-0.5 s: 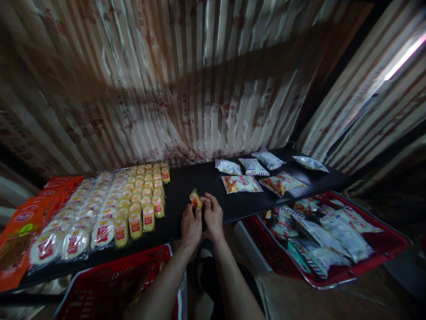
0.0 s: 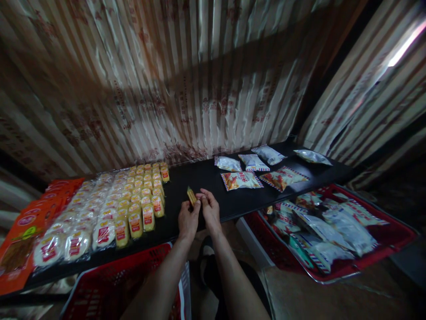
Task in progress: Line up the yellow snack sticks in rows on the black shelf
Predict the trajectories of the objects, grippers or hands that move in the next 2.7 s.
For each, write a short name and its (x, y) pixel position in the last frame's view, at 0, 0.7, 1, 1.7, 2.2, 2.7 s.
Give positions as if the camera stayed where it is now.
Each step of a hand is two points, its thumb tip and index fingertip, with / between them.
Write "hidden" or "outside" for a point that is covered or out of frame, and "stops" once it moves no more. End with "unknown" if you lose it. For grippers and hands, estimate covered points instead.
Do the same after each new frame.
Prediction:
yellow snack stick with red label: (192, 197) (182, 198) (181, 198) (185, 195) stops
left hand: (197, 201)/(193, 203) (179, 204)/(185, 201) (179, 205)/(182, 201) stops
right hand: (203, 195)/(200, 191) (194, 197)/(191, 194) (189, 200)/(184, 198) (185, 203)/(186, 193) (191, 198)/(193, 192) (189, 196)/(189, 194)

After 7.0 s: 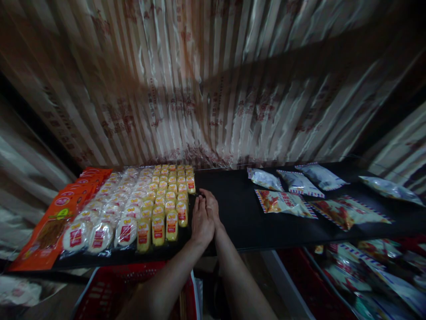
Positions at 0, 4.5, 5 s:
yellow snack stick with red label: hidden outside (167, 318)

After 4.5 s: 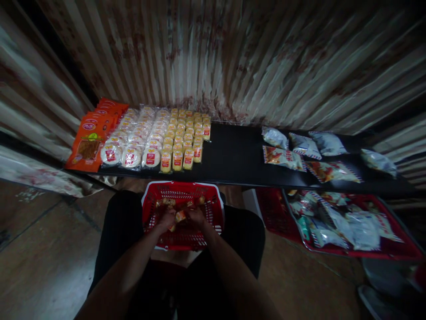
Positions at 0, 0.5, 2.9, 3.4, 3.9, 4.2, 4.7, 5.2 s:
yellow snack stick with red label: (180, 216) (180, 211) (163, 218) (167, 217) (173, 213) (178, 212) (189, 202) (204, 182)
left hand: (177, 213)/(178, 215) (167, 212)/(169, 211) unknown

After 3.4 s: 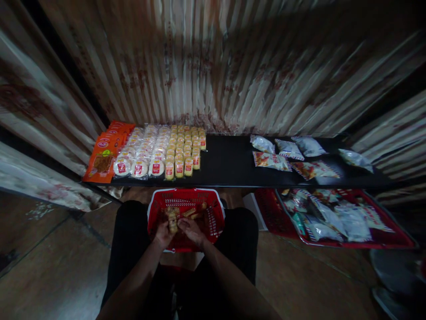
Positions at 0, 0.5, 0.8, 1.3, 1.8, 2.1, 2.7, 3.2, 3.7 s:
yellow snack stick with red label: (172, 221) (178, 218) (182, 216) (191, 205) (203, 185) (212, 173) (211, 160) (207, 150) (206, 148)
right hand: (175, 224)/(176, 226) (176, 229)/(175, 227) (181, 227)/(177, 222) (193, 212)/(191, 203) (206, 191)/(204, 184) (213, 177)/(213, 172) (213, 164)/(213, 161) (209, 154)/(209, 150) (210, 152)/(209, 150)

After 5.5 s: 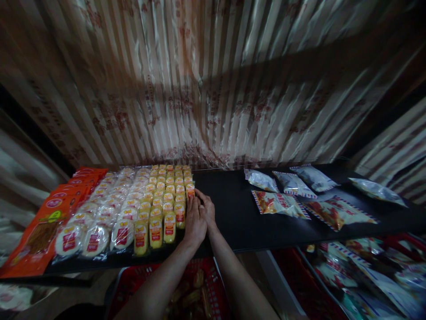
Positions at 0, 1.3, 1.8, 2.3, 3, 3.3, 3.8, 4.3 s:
right hand: (198, 202)/(195, 190) (198, 201)/(194, 189) (196, 200)/(193, 189) (198, 196)/(195, 189) (194, 177)/(188, 173) (205, 171)/(197, 170) (195, 167)/(187, 168) (210, 191)/(204, 191)

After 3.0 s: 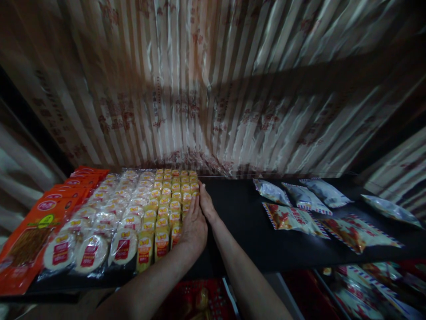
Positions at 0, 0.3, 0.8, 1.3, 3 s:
left hand: (203, 223)/(203, 208) (206, 224)/(205, 207) (206, 222)/(205, 207) (220, 268)/(218, 246) outside
right hand: (203, 185)/(195, 180) (214, 179)/(204, 177) (204, 174)/(194, 175) (220, 201)/(212, 200) outside

